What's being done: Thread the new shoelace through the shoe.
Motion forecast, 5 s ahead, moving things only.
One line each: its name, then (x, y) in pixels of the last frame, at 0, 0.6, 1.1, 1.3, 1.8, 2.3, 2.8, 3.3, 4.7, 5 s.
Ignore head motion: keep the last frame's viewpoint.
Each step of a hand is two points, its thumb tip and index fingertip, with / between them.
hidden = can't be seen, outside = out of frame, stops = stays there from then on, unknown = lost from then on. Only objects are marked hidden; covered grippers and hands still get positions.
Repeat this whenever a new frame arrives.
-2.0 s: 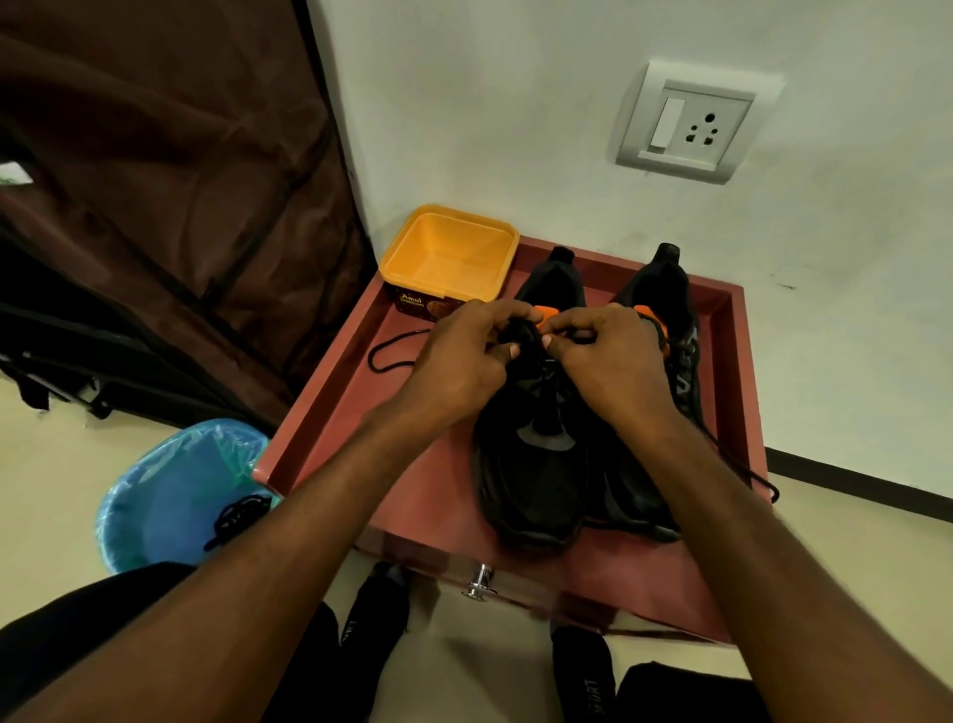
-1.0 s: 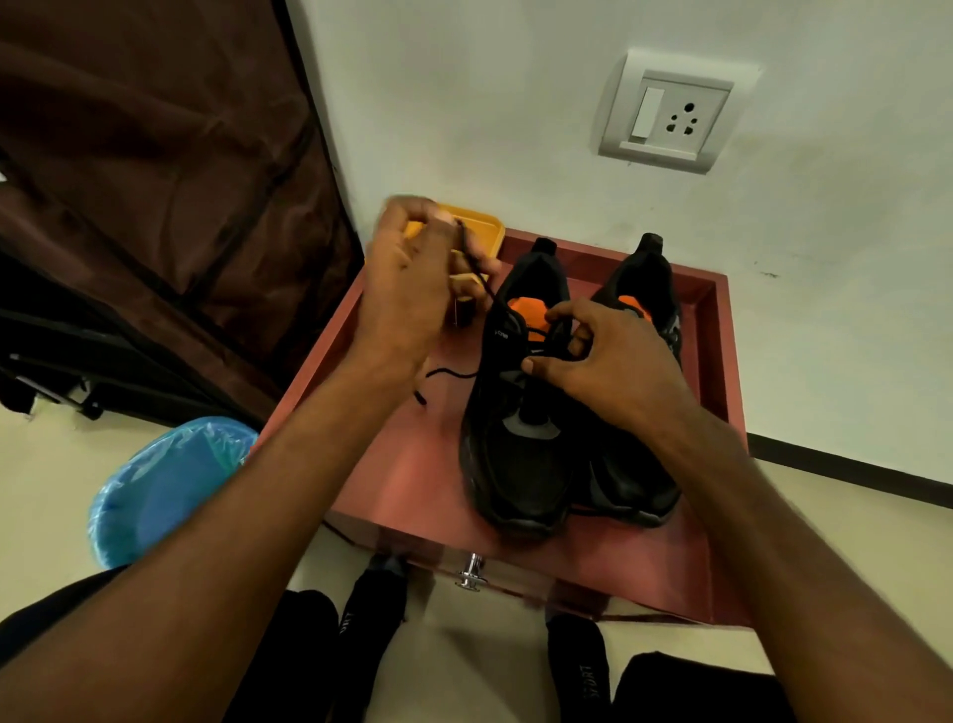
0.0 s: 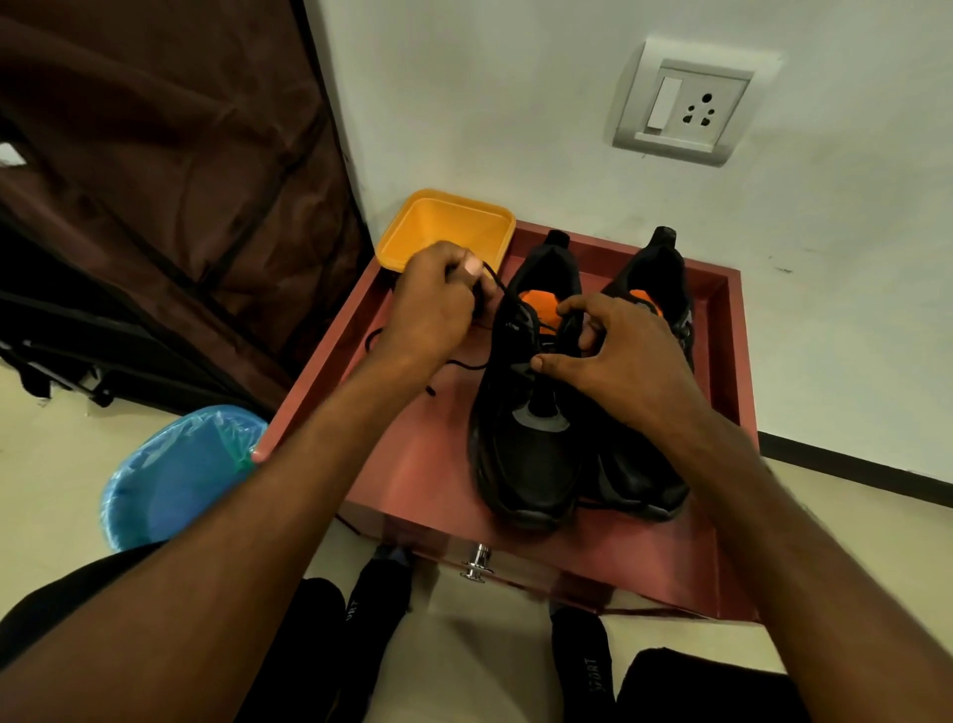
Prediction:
black shoelace: (518, 316) (496, 313) (485, 318) (481, 348) (545, 333) (588, 295) (583, 314) (573, 320) (557, 342) (559, 345)
left hand: (467, 269)/(482, 288) (446, 281)/(444, 277) (442, 293)/(434, 290) (465, 289)/(443, 292) (492, 230)/(496, 244) (561, 270)/(557, 307) (571, 287)/(561, 314) (560, 305)/(554, 307) (545, 325)/(553, 313) (543, 322)/(551, 311)
right hand: (532, 356)/(559, 303) (499, 361)/(507, 332) (517, 360)/(529, 352) (530, 371)/(529, 336) (627, 299)/(607, 274) (653, 261)/(652, 245) (604, 275)/(600, 285) (593, 295)/(592, 286) (576, 342)/(561, 313) (568, 333)/(569, 337)

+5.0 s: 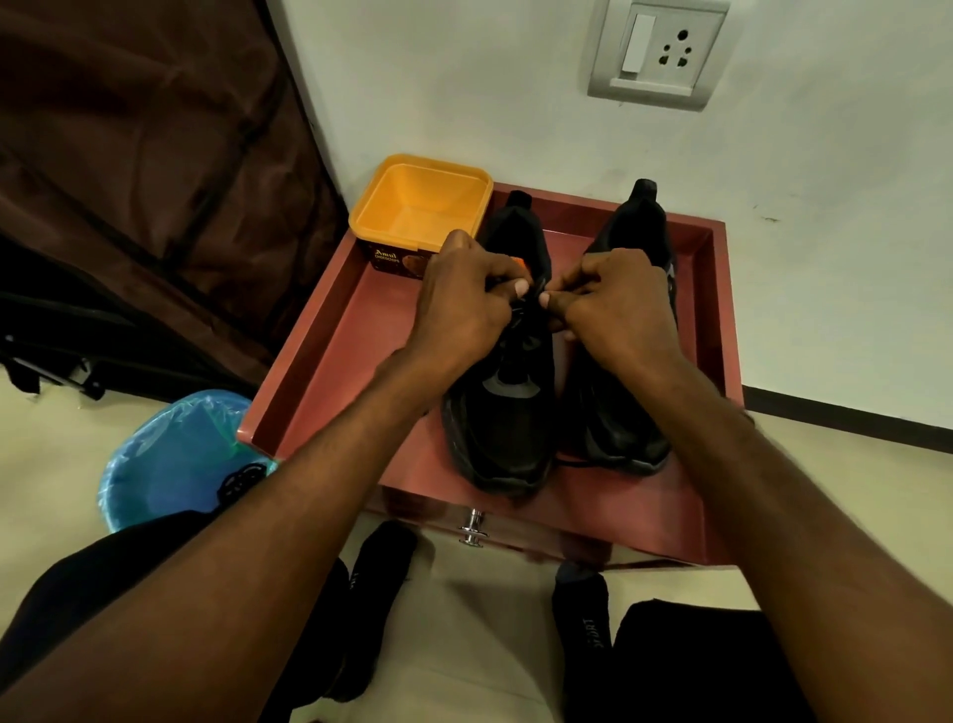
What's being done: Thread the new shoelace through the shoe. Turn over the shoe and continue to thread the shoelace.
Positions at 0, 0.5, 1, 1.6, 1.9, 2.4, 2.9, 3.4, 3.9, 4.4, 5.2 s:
black sneaker with orange insole: (506, 350) (506, 343) (505, 345) (506, 344) (509, 344) (508, 344) (510, 346) (512, 351) (519, 351) (521, 348) (526, 341)
black sneaker with orange insole: (624, 337) (624, 337) (624, 337) (624, 337) (624, 337) (624, 337) (624, 337) (631, 337) (633, 334) (697, 268) (828, 43)
black shoelace: (533, 304) (527, 297) (518, 304) (533, 294) (532, 299) (529, 300) (555, 323) stops
left hand: (521, 284)/(529, 273) (475, 274)/(506, 269) (442, 288)/(500, 273) (472, 277)/(503, 266) (484, 299)/(506, 264) (469, 292)/(473, 258) (487, 301)/(519, 254) (483, 328)/(528, 266) (551, 347)/(554, 274) (552, 345)/(544, 278) (551, 422)/(555, 412)
right hand: (547, 294)/(548, 298) (574, 269)/(575, 254) (563, 283)/(568, 252) (595, 258)/(597, 254) (554, 288)/(549, 273) (573, 285)/(571, 281) (567, 319)/(576, 303) (662, 316)/(652, 279) (603, 307)/(638, 265) (678, 275)/(730, 254) (796, 178)/(882, 124)

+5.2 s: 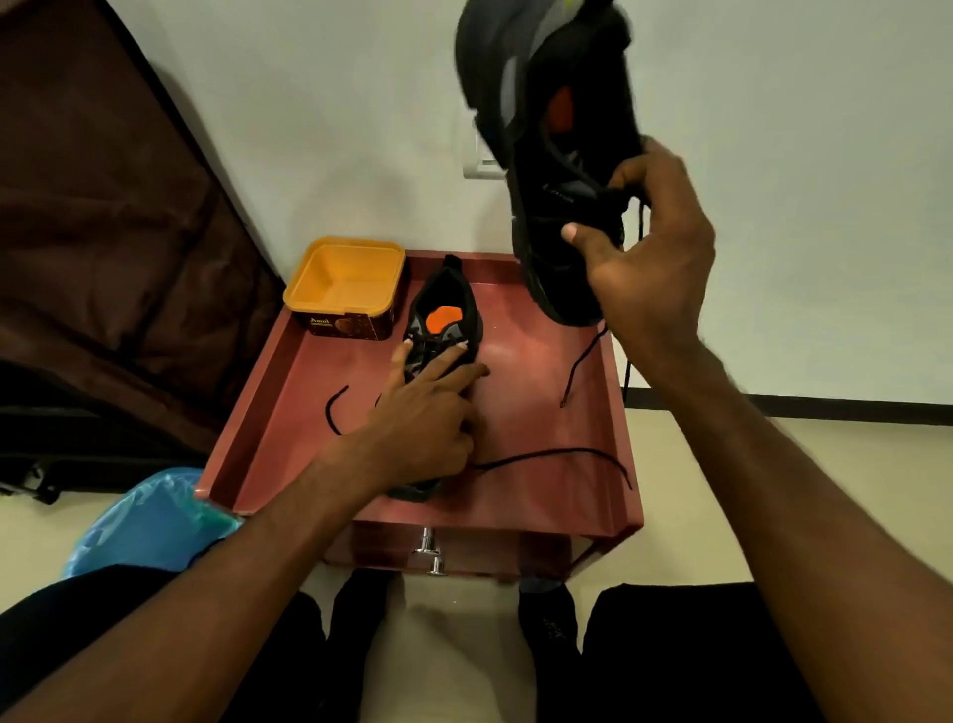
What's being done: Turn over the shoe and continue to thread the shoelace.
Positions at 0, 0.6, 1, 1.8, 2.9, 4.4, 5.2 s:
black sneaker with orange insole: (435, 373) (404, 359) stops
black sneaker with orange insole: (554, 157) (474, 322) (514, 364) (527, 411) (510, 402) stops
black shoelace: (596, 209) (596, 209) (596, 209) (532, 363) (521, 361) (522, 367) (515, 360)
left hand: (466, 436)/(473, 428) (396, 246)/(422, 279) (478, 384)/(474, 366) (499, 330)/(507, 348) (506, 352)/(509, 339) (514, 356)/(518, 350) (489, 351)/(497, 346)
right hand: (577, 231)/(616, 194) (565, 333)/(552, 317) (567, 329)/(566, 272) (562, 388)/(548, 386) (537, 352)/(530, 349) (537, 362)/(531, 353) (545, 371)/(537, 359)

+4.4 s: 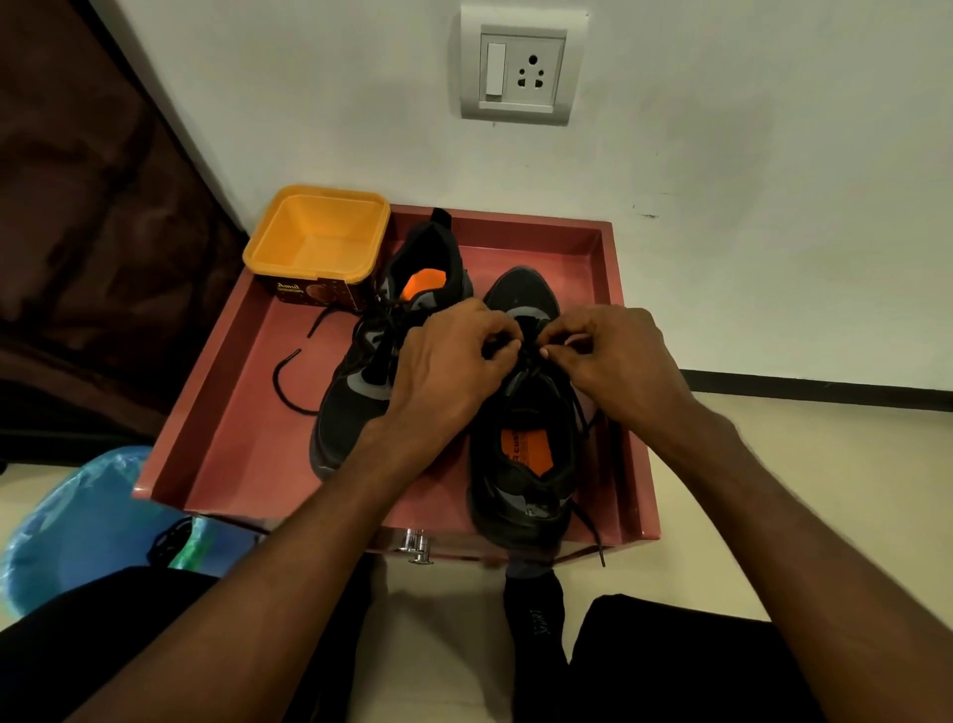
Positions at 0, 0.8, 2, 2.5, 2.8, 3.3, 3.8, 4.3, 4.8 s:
left hand: (517, 337)/(521, 330) (487, 330)/(496, 324) (502, 355)/(510, 337) (487, 344)/(501, 337) (500, 354)/(508, 340) (493, 339)/(498, 336) (491, 345)/(488, 337) (502, 345)/(509, 344) (500, 362)/(513, 344)
right hand: (544, 345)/(536, 334) (552, 356)/(543, 341) (540, 363)/(526, 341) (545, 356)/(534, 347) (546, 352)/(538, 350) (538, 364)/(531, 344) (563, 353)/(559, 338) (546, 357)/(538, 354) (558, 353)/(547, 358)

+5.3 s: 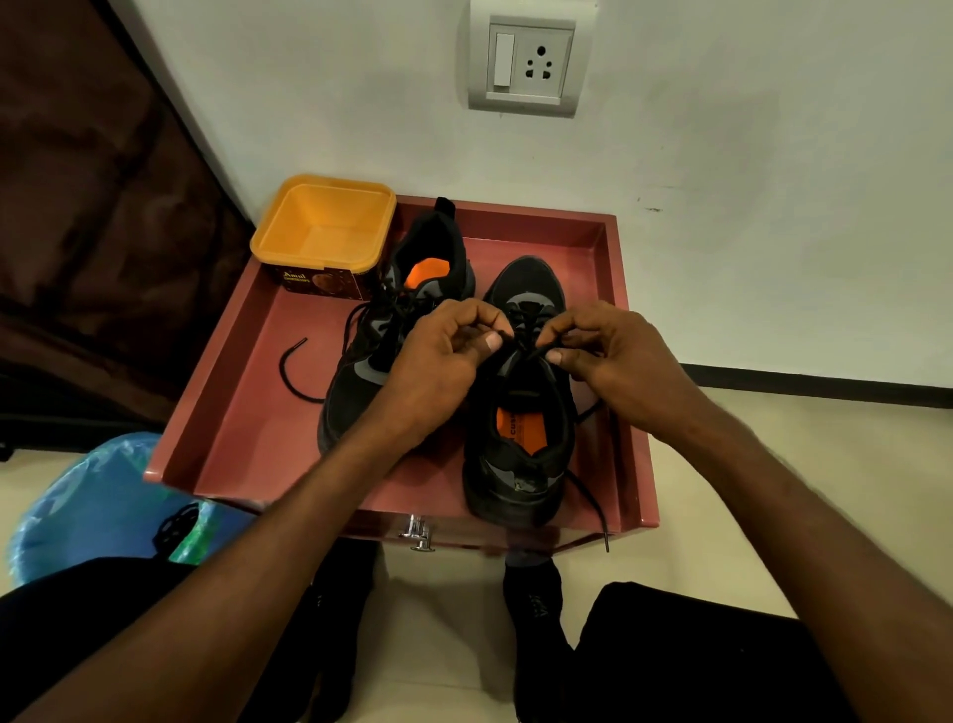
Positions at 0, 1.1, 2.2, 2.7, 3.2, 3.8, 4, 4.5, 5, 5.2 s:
black shoelace: (526, 340) (534, 374) (557, 411) (584, 392) (599, 370) (642, 366) (637, 343) (665, 319) (570, 359) (534, 334)
left hand: (494, 340)/(511, 335) (487, 372)/(486, 376) (511, 248)/(502, 311) (529, 353)/(499, 327) (568, 371)/(522, 322) (566, 375)/(523, 328) (569, 374)/(525, 328) (566, 278)/(565, 309) (504, 287)/(509, 294) (493, 300)/(479, 312)
right hand: (550, 358)/(538, 343) (566, 385)/(568, 391) (568, 266)/(550, 316) (550, 259)/(542, 300) (595, 210)/(573, 263) (612, 187)/(584, 244) (627, 167)/(578, 218) (656, 146)/(599, 211) (573, 315)/(560, 330) (571, 279)/(548, 299)

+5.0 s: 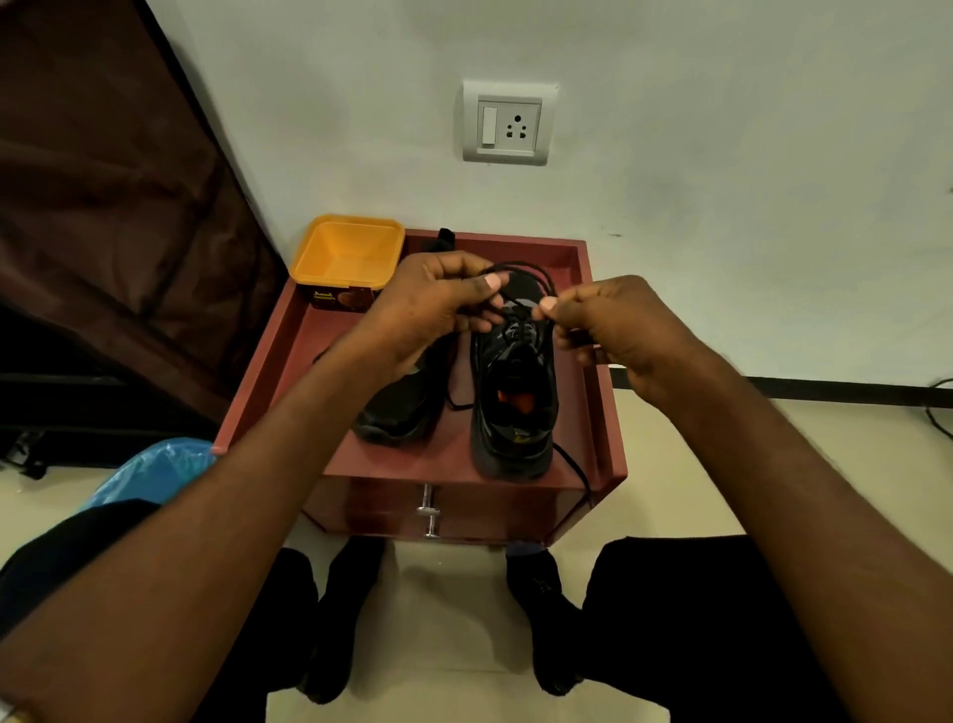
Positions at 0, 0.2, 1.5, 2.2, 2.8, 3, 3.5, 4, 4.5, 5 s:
black sneaker with orange insole: (410, 373) (410, 373) (410, 373) (410, 373) (410, 373) (410, 373) (410, 373) (415, 326) (388, 355) (337, 333)
black sneaker with orange insole: (514, 373) (514, 373) (514, 373) (514, 376) (514, 375) (514, 374) (531, 344) (534, 331) (527, 336) (530, 323)
black shoelace: (527, 271) (512, 265) (495, 328) (511, 331) stops
left hand: (497, 285)/(500, 290) (489, 298)/(478, 308) (498, 313)/(494, 316) (507, 387)/(486, 358) (507, 371)/(490, 348) (534, 396)/(496, 355) (506, 323)/(491, 318) (449, 397)/(375, 318) (391, 446)/(361, 370) (346, 383)/(359, 302)
right hand: (547, 304)/(538, 315) (543, 275)/(528, 290) (508, 349)/(506, 364) (544, 394)/(571, 384) (536, 368)/(553, 360) (522, 391)/(547, 352) (555, 324)/(561, 314) (542, 327)/(558, 299) (493, 336)/(488, 271) (454, 331)/(414, 289)

